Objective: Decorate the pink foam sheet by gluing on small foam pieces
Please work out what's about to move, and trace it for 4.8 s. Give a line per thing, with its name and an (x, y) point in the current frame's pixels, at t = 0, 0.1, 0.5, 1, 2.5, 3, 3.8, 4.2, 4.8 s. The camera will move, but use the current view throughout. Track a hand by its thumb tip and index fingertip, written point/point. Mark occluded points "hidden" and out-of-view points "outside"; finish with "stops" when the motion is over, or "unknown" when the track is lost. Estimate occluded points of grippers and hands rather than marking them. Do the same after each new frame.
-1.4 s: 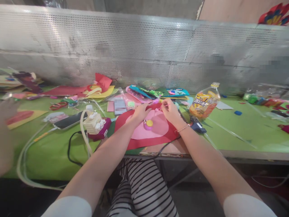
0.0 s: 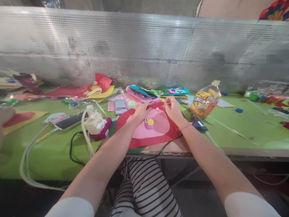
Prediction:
right hand: (166, 103)/(165, 102) (165, 104)/(165, 102) (164, 105)/(163, 103) (164, 105)/(162, 104) (164, 105)/(163, 103) (163, 107)/(161, 105) stops

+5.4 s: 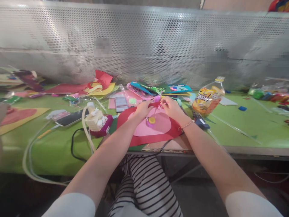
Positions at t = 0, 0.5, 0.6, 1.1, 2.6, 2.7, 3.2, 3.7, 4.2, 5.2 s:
right hand: (163, 105)/(161, 104) (162, 103)/(162, 103) (162, 103)/(162, 103) (163, 104)/(163, 103) (165, 103)/(165, 100) stops

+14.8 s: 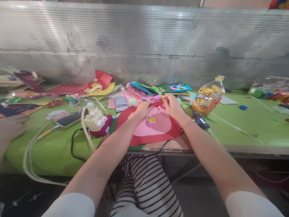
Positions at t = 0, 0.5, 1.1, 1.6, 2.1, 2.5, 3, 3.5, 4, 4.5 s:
small bag of light green foam: (132, 101) (132, 101) (132, 101) (132, 101) (132, 100) (132, 99) hidden hidden hidden (150, 104)
left hand: (153, 106)/(153, 102) (153, 107)/(153, 102) (150, 111)/(152, 108) (149, 111)/(152, 113) (138, 106)/(139, 101) (137, 108)/(138, 106) (137, 106)/(141, 102) (136, 107)/(138, 105) (134, 104)/(137, 105) (150, 99)/(151, 102)
right hand: (166, 101)/(164, 101) (165, 102)/(162, 102) (165, 100)/(163, 103) (164, 111)/(163, 112) (164, 114)/(164, 114) (165, 112)/(164, 114) (163, 114)/(163, 114) (164, 114)/(164, 114) (164, 113)/(163, 113) (161, 104)/(157, 98)

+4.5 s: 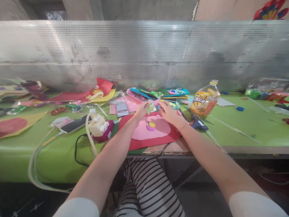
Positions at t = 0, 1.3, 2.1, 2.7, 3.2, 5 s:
small bag of light green foam: (150, 108) (154, 109) (155, 112) (155, 112) (155, 112) (149, 109)
left hand: (150, 104)/(151, 107) (153, 107)/(153, 109) (157, 106)/(156, 110) (155, 106)/(155, 109) (155, 106)/(155, 110) (149, 103)/(150, 105)
right hand: (160, 108)/(156, 102) (159, 110)/(156, 110) (158, 111)/(160, 113) (158, 110)/(159, 113) (159, 110)/(159, 112) (163, 105)/(162, 107)

